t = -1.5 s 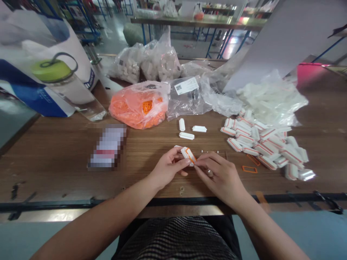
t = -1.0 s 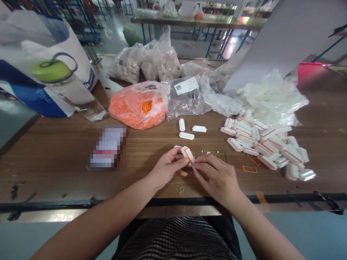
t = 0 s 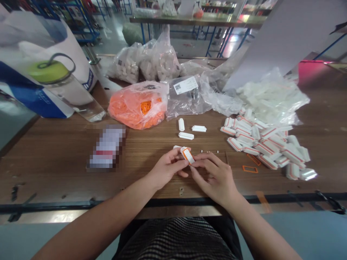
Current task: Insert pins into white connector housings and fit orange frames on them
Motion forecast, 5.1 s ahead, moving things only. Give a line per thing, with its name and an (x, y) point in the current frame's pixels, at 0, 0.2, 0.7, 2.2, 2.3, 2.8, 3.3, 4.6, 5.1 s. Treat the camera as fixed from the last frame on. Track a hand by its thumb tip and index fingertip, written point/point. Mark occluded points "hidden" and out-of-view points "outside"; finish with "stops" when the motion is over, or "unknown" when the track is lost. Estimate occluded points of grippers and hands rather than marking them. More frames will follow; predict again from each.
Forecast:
white connector housing with orange frame: (187, 155) (187, 156) (188, 157) (191, 163) (191, 161) (191, 161) (191, 165) (193, 166) (188, 166)
left hand: (191, 162)/(192, 150) (191, 164)/(191, 149) (191, 164)/(191, 148) (191, 159)/(198, 154) (190, 159)/(197, 155) (188, 159)/(194, 156) (188, 160)/(194, 158) (186, 163)/(190, 159) (188, 167)/(191, 155)
right hand: (194, 166)/(191, 167) (193, 165)/(192, 165) (196, 162)/(194, 163) (192, 163)/(188, 157) (192, 163)/(187, 155) (192, 163)/(187, 156) (191, 164)/(186, 157) (191, 167)/(192, 150) (192, 166)/(189, 167)

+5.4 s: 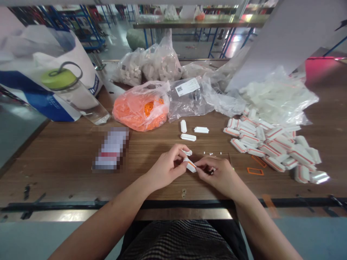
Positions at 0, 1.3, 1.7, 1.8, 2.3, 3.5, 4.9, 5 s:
white connector housing with orange frame: (190, 166) (195, 164) (193, 162) (192, 160) (266, 127) hidden hidden hidden
white connector housing: (202, 130) (202, 130) (202, 130) (202, 130) (202, 130) (199, 166) (184, 173) (184, 173)
left hand: (188, 165)/(190, 153) (192, 161)/(192, 157) (190, 165)/(193, 156) (189, 164)/(191, 156) (189, 160)/(190, 156) (192, 170)/(194, 147) (182, 177)/(184, 172) (182, 177)/(184, 172)
right hand: (197, 168)/(192, 168) (199, 165)/(194, 163) (199, 166)/(193, 160) (196, 167)/(190, 157) (260, 130)/(264, 126) (204, 171)/(209, 140) (224, 161)/(221, 165) (224, 160)/(221, 165)

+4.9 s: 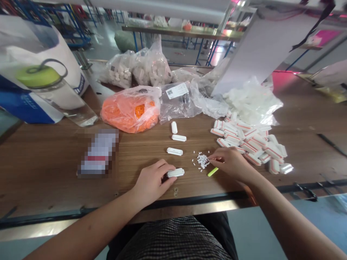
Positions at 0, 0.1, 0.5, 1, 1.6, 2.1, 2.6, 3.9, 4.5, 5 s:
right hand: (212, 159)/(209, 164) (212, 159)/(209, 163) (214, 159)/(212, 164) (207, 161)/(207, 166) (175, 172)/(177, 178) (176, 174)/(173, 177) (204, 153)/(201, 156) (196, 160)/(196, 164) (173, 171)/(176, 177) (195, 152)/(194, 154)

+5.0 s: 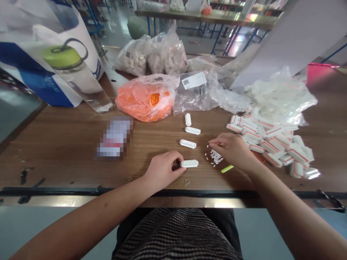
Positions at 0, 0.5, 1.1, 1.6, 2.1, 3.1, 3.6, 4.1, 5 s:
right hand: (209, 145)/(207, 148) (210, 145)/(209, 150) (188, 161)/(188, 167) (185, 165)/(186, 169) (219, 145)/(218, 151) (193, 161)/(195, 166) (187, 161)/(190, 166) (189, 162)/(188, 167) (228, 151)/(227, 155)

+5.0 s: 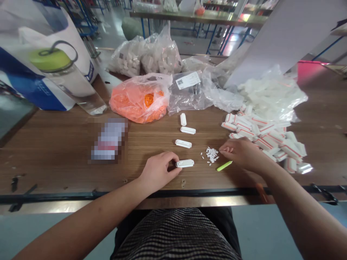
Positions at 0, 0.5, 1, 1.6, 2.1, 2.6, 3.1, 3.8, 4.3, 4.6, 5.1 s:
right hand: (224, 150)/(222, 154) (186, 163)/(188, 168) (184, 163)/(186, 167) (190, 162)/(188, 164) (219, 151)/(217, 156) (197, 160)/(198, 164) (187, 161)/(187, 166) (219, 149)/(216, 151) (222, 150)/(219, 153) (223, 150)/(223, 155) (223, 153)/(223, 157)

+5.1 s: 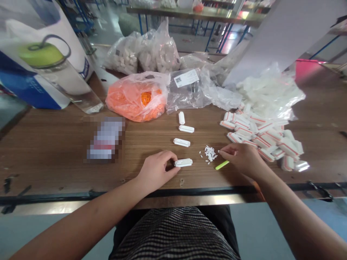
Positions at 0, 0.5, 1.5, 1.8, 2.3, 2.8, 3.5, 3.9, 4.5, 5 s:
right hand: (222, 152)/(222, 156) (184, 160)/(185, 165) (220, 148)/(219, 151) (221, 150)/(221, 155) (188, 159)/(189, 165) (186, 159)/(186, 165) (218, 148)/(214, 150) (216, 147)/(215, 150) (188, 158)/(188, 163) (189, 159)/(188, 165)

